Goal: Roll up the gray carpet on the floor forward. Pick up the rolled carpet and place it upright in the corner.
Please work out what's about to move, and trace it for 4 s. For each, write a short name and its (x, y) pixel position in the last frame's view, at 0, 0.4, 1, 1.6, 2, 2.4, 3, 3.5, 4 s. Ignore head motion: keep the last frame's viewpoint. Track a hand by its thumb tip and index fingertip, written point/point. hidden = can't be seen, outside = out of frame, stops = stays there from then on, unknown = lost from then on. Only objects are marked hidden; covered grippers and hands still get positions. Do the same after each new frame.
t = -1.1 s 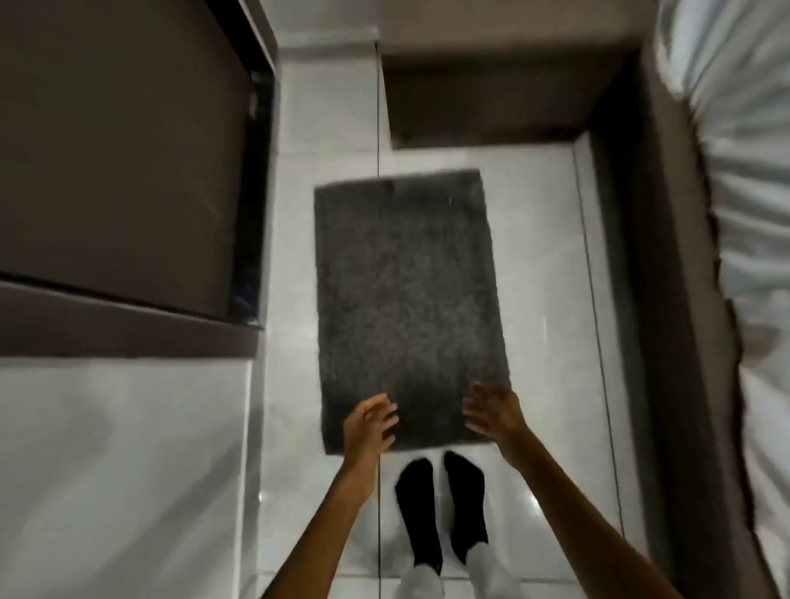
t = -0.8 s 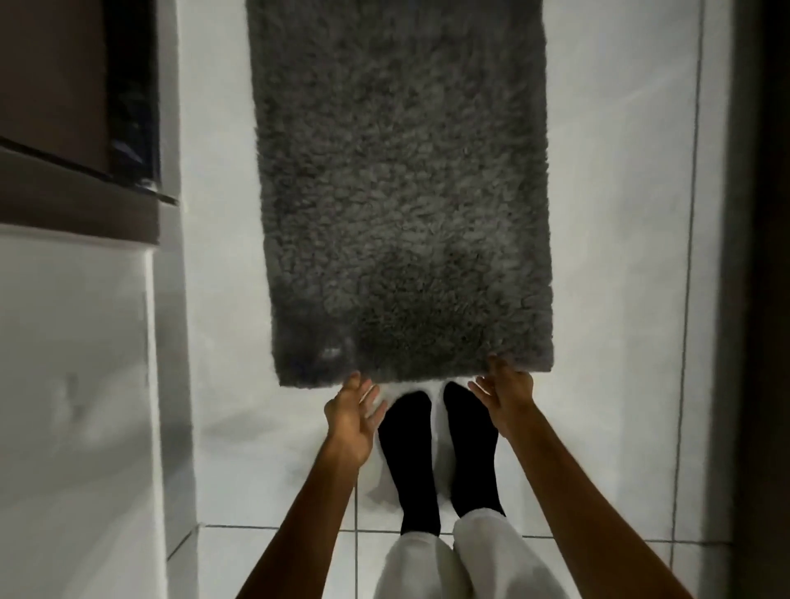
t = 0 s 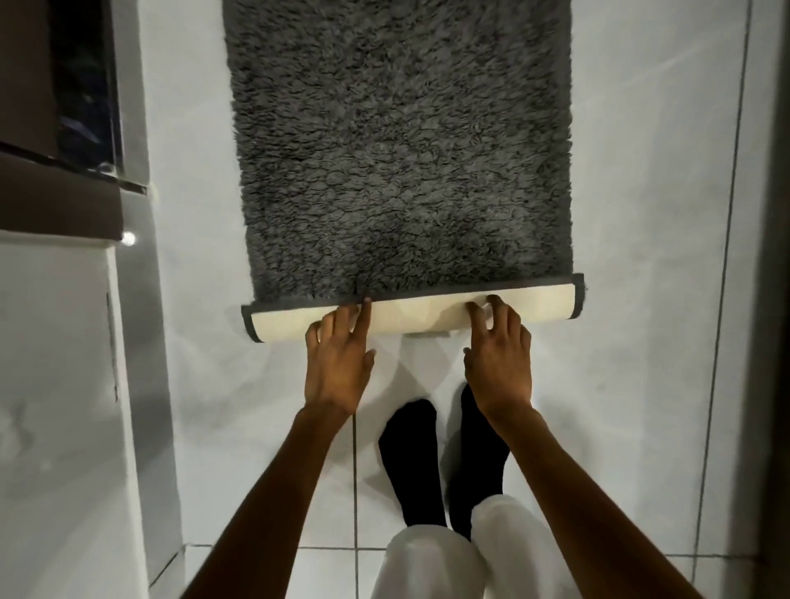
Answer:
gray shaggy carpet with cream backing: (407, 173) (408, 179) (400, 86) outside outside outside outside outside outside
left hand: (372, 349)/(360, 298) (357, 302)/(355, 269) (399, 204)/(370, 159) (384, 76)/(354, 29) (387, 5)/outside outside outside outside outside
right hand: (476, 351)/(476, 308) (479, 295)/(479, 274) (429, 269)/(453, 211) (414, 121)/(443, 82) outside outside outside outside unknown

